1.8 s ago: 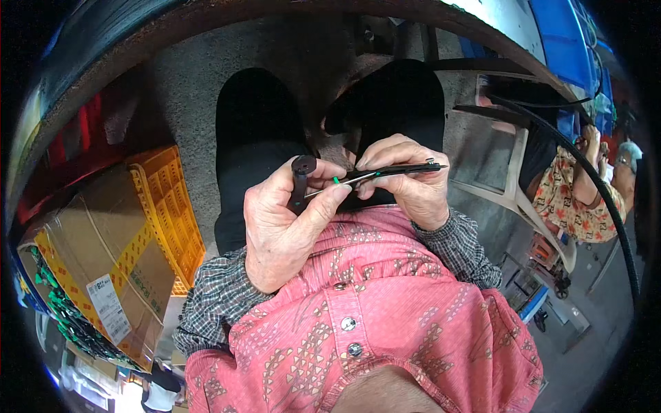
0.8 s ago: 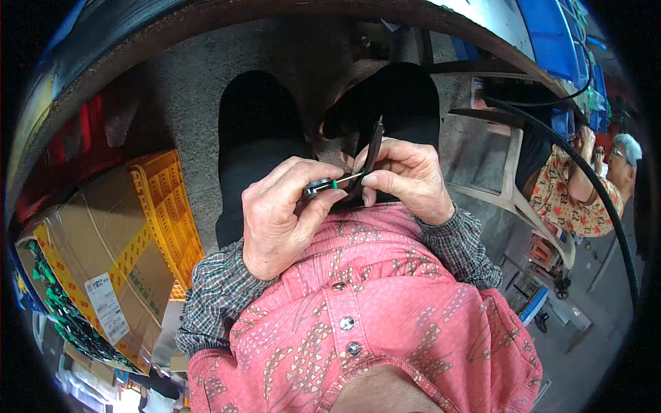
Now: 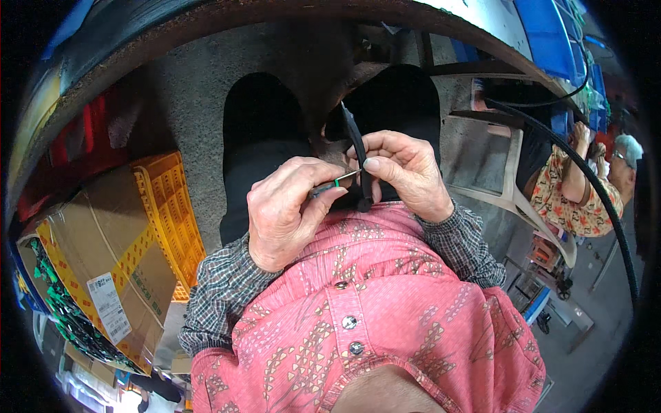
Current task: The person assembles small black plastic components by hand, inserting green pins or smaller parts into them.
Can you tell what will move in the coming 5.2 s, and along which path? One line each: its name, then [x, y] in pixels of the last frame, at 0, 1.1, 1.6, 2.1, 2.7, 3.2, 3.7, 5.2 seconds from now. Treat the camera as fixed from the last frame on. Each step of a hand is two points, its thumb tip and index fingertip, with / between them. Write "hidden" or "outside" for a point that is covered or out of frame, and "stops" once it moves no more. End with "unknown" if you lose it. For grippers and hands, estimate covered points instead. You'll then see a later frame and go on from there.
black compass leg with metal rod and green wheel: [326, 187] [296, 183] [309, 188] [310, 183] [317, 180] [318, 182] [312, 186] [311, 184]
black compass leg with green pin: [360, 157] [359, 166] [354, 142] [340, 121] [341, 114] [339, 112] [334, 117] [325, 113]
left hand: [338, 190]/[340, 172] [331, 191]/[327, 168] [315, 164]/[333, 154] [323, 152]/[318, 107] [336, 153]/[316, 84] [336, 156]/[317, 82] [317, 142]/[312, 90] [290, 111]/[303, 89]
right hand: [366, 160]/[354, 152] [357, 179]/[354, 163] [362, 157]/[351, 156] [329, 210]/[353, 113] [334, 193]/[358, 108] [331, 187]/[355, 107] [330, 194]/[344, 117] [321, 192]/[336, 111]

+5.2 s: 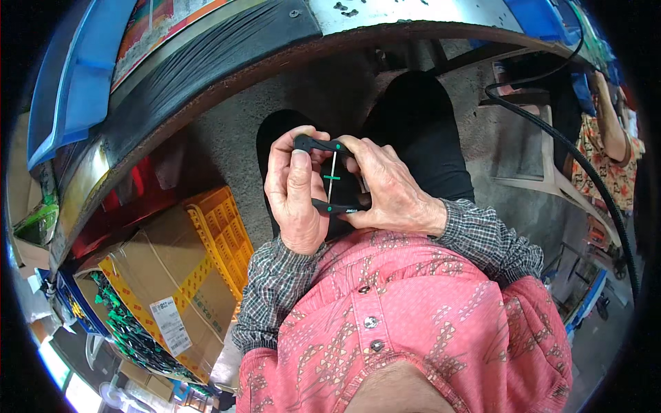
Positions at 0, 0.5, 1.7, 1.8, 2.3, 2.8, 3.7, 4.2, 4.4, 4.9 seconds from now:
black compass leg with metal rod and green wheel: [330, 209] [330, 211] [334, 213] [334, 205] [319, 188] [320, 188] [333, 199] [347, 207] [345, 204] [325, 198]
black compass leg with green pin: [332, 146] [331, 150] [348, 156] [351, 150] [357, 148] [359, 159] [382, 168] [390, 191] [373, 183] [370, 184]
left hand: [296, 154]/[307, 130] [284, 156]/[307, 136] [290, 154]/[316, 136] [279, 159]/[315, 141] [339, 178]/[338, 164] [336, 184]/[338, 173] [348, 206]/[347, 194] [354, 211]/[349, 193] [349, 207]/[346, 191] [344, 201]/[345, 191]
right hand: [346, 212]/[343, 140] [350, 214]/[346, 146] [355, 172]/[348, 173] [360, 167]/[351, 169] [363, 167]/[356, 165] [362, 178]/[354, 174] [373, 160]/[360, 157] [383, 173]/[364, 173] [372, 186]/[357, 163] [371, 192]/[360, 179]

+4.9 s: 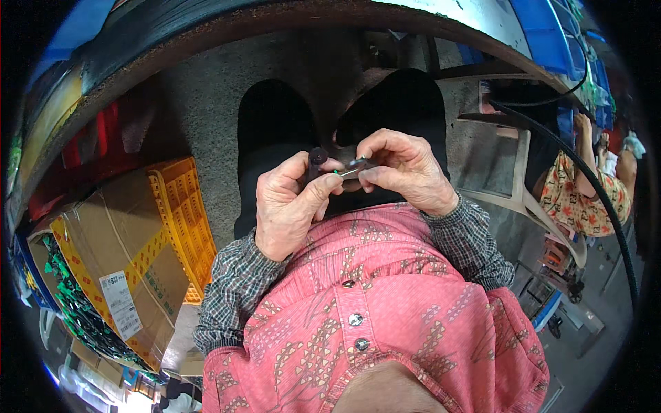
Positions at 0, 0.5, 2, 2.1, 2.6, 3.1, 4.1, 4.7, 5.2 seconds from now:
black compass leg with metal rod and green wheel: [315, 171] [319, 174] [311, 167] [315, 167] [339, 162] [343, 156] stops
black compass leg with green pin: [366, 164] [367, 170] [359, 146] [366, 145] [380, 142] [373, 134] [372, 131] [373, 130] [378, 128]
left hand: [336, 177]/[338, 168] [338, 183]/[338, 172] [333, 174]/[328, 154] [336, 176]/[330, 154] [337, 174]/[328, 159] [340, 167]/[332, 155] [340, 166]/[329, 154] stops
right hand: [365, 173]/[355, 157] [370, 169]/[359, 160] [351, 157]/[346, 155] [353, 160]/[352, 160] [367, 154]/[362, 151] [366, 147]/[363, 153] [365, 146]/[362, 153] [367, 138]/[370, 153] [369, 140]/[372, 148]

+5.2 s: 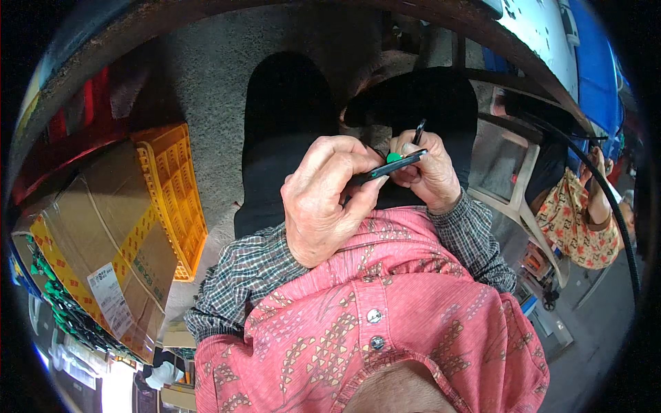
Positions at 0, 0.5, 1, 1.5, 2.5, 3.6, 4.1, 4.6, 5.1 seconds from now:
black compass leg with metal rod and green wheel: [383, 169] [380, 183] [368, 188] [371, 203] [377, 216] [427, 234] [442, 211] [445, 209] [449, 214]
black compass leg with green pin: [417, 137] [421, 153] [435, 145] [450, 166] [482, 200] [498, 204] [494, 194] [488, 191] [484, 196]
left hand: [378, 182]/[373, 163] [393, 189]/[394, 163] [390, 193]/[386, 177] [399, 204]/[397, 188] [407, 209]/[400, 196] [455, 233]/[454, 214] [465, 218]/[467, 203] [463, 215]/[464, 197] [460, 215]/[465, 200]
right hand: [406, 149]/[406, 157] [403, 164]/[399, 170] [434, 159]/[419, 143] [451, 179]/[451, 157] [476, 217]/[476, 197] [495, 217]/[489, 206] [496, 206]/[482, 191] [482, 200]/[477, 185] [477, 202]/[472, 190]

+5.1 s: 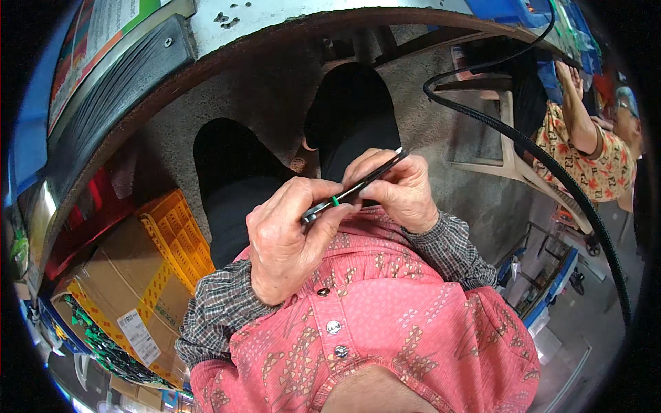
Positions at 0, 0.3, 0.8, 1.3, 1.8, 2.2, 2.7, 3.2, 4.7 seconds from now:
black compass leg with metal rod and green wheel: [318, 210] [312, 210] [316, 208] [301, 208] [299, 194] [299, 191] [298, 194] [313, 203] [280, 210]
black compass leg with green pin: [373, 177] [380, 169] [376, 172] [379, 167] [381, 165] [378, 166] [375, 173] [363, 169] [343, 184]
left hand: [337, 206]/[332, 191] [334, 210]/[325, 194] [339, 208]/[332, 194] [330, 205]/[323, 193] [335, 194]/[333, 181] [337, 190]/[335, 176] [337, 196]/[332, 183] [332, 205]/[324, 190] [318, 214]/[312, 194]
right hand: [365, 186]/[355, 176] [374, 182]/[365, 171] [366, 185]/[357, 175] [369, 179]/[362, 169] [367, 178]/[361, 167] [365, 178]/[358, 167] [361, 179]/[353, 170] [357, 185]/[348, 176] [349, 184]/[332, 169]

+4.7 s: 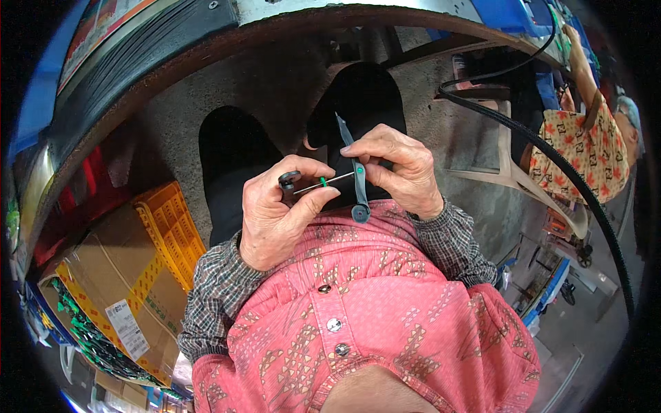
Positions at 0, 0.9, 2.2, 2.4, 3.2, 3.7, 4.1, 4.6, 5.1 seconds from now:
black compass leg with metal rod and green wheel: [295, 190] [303, 202] [310, 210] [305, 198] [307, 186] [306, 185] [310, 187] [297, 188] [300, 187]
black compass leg with green pin: [357, 169] [352, 169] [350, 175] [360, 165] [369, 157] [366, 159] [363, 164] [366, 161] [369, 154]
right hand: [363, 170]/[349, 153] [365, 157]/[351, 142] [357, 170]/[344, 157] [362, 166]/[354, 143] [366, 166]/[359, 156] [360, 171]/[353, 159] [356, 171]/[349, 161] [367, 168]/[362, 159] [367, 164]/[361, 144]

